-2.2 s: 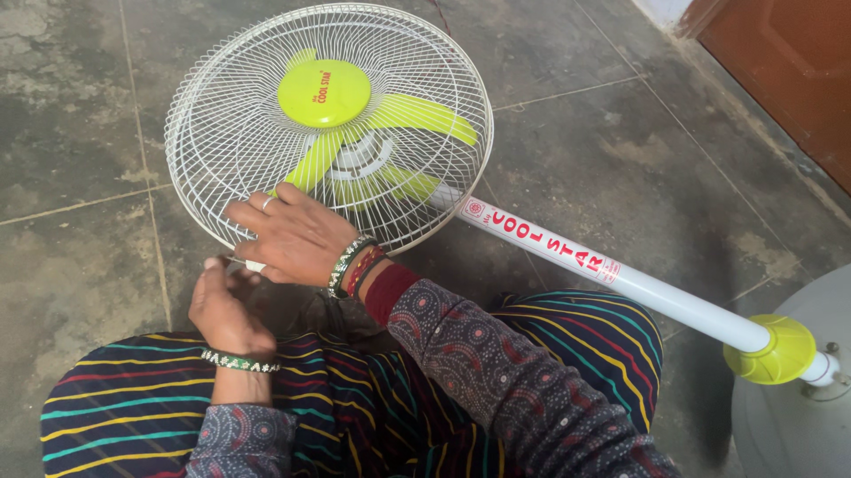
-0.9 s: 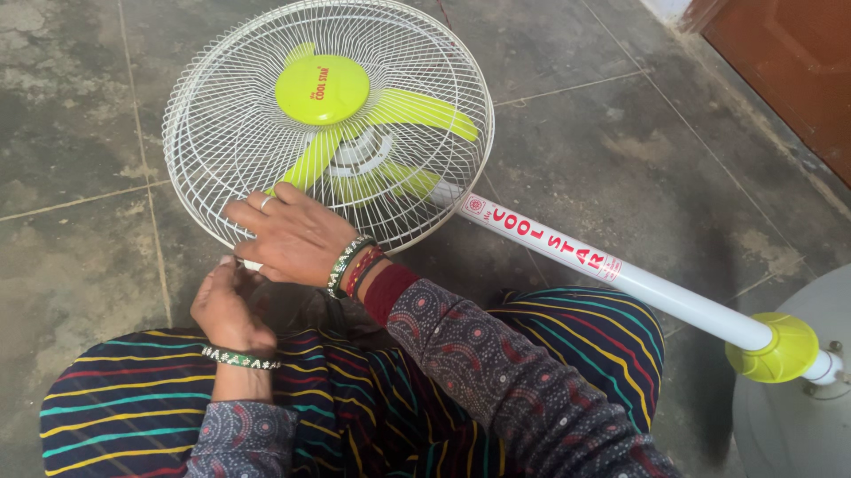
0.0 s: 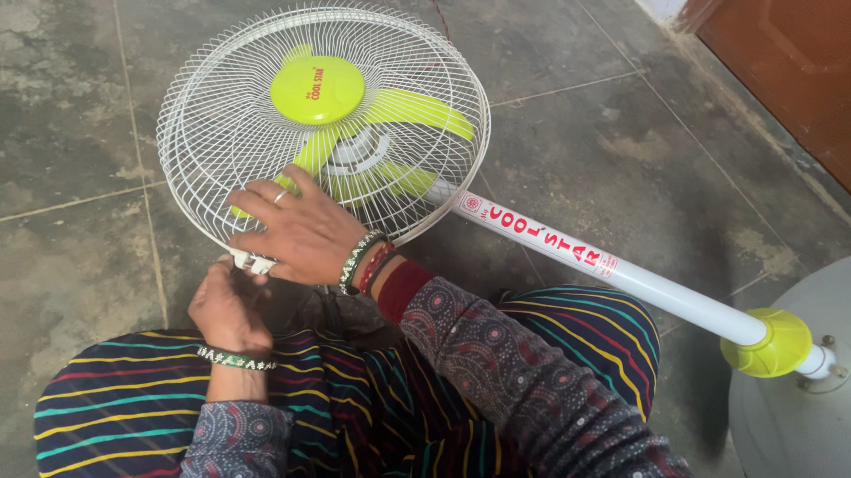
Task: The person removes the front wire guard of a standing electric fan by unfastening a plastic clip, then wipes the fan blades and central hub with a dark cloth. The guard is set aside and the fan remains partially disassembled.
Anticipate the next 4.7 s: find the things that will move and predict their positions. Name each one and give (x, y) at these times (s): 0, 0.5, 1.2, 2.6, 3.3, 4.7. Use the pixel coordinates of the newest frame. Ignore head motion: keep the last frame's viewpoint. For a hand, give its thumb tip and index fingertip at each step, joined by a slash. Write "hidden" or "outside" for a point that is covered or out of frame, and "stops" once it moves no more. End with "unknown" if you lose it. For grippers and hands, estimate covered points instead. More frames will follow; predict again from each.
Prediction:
white plastic guard rim band with clip: (251, 262) (251, 262) (252, 262) (262, 270) (261, 271) (275, 258)
left hand: (223, 260)/(233, 262) (221, 261)/(233, 259) (231, 252)/(239, 260) (237, 263)/(240, 267) (233, 268)/(239, 270) (248, 252)/(251, 254)
right hand: (260, 279)/(236, 243) (259, 257)/(256, 243) (267, 271)/(262, 249) (282, 288)/(284, 280) (283, 270)/(283, 265) (311, 255)/(302, 255)

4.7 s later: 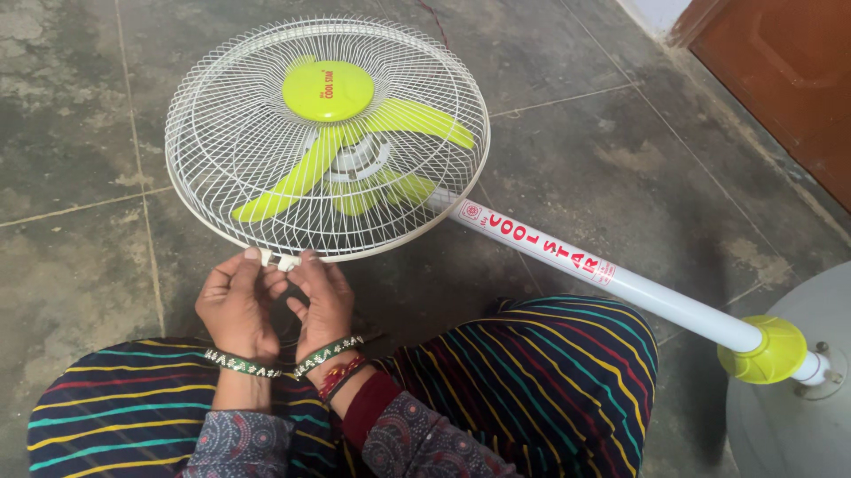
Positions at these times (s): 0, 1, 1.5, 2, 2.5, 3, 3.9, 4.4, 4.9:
left hand: (250, 254)/(253, 256) (249, 251)/(250, 255) (251, 249)/(255, 254) (255, 251)/(258, 255) (250, 252)/(258, 254) (250, 250)/(260, 257) (249, 251)/(261, 252) (262, 254)/(273, 254) (248, 259)/(251, 258)
right hand: (312, 257)/(303, 258) (303, 277)/(320, 257) (302, 272)/(312, 245) (312, 262)/(313, 250) (304, 254)/(308, 251) (306, 253)/(309, 250) (304, 260)/(317, 252) stops

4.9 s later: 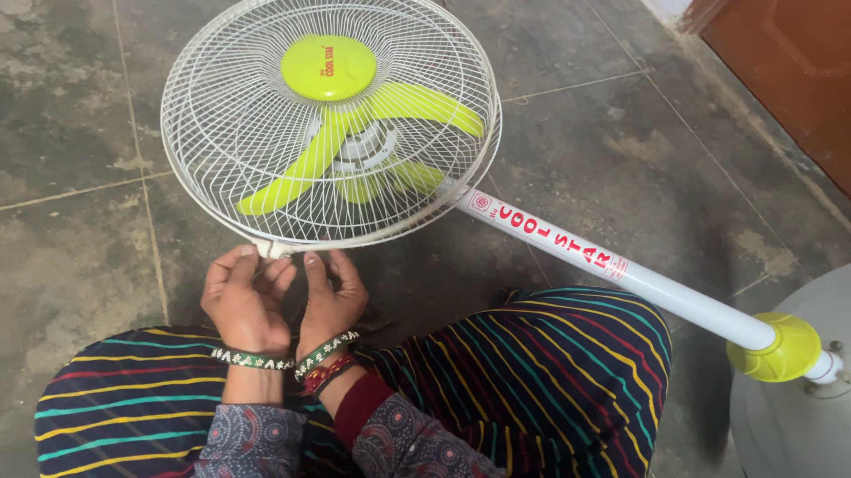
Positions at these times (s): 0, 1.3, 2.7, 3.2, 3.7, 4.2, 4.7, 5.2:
left hand: (249, 251)/(252, 250) (263, 241)/(264, 248) (264, 241)/(265, 247) (264, 244)/(264, 249) (260, 254)/(263, 253) (255, 254)/(263, 254) (255, 252)/(268, 257) (255, 255)/(259, 252)
right hand: (311, 257)/(322, 244) (313, 276)/(326, 246) (292, 263)/(305, 232) (302, 263)/(322, 251) (314, 246)/(326, 249) (312, 259)/(325, 254) stops

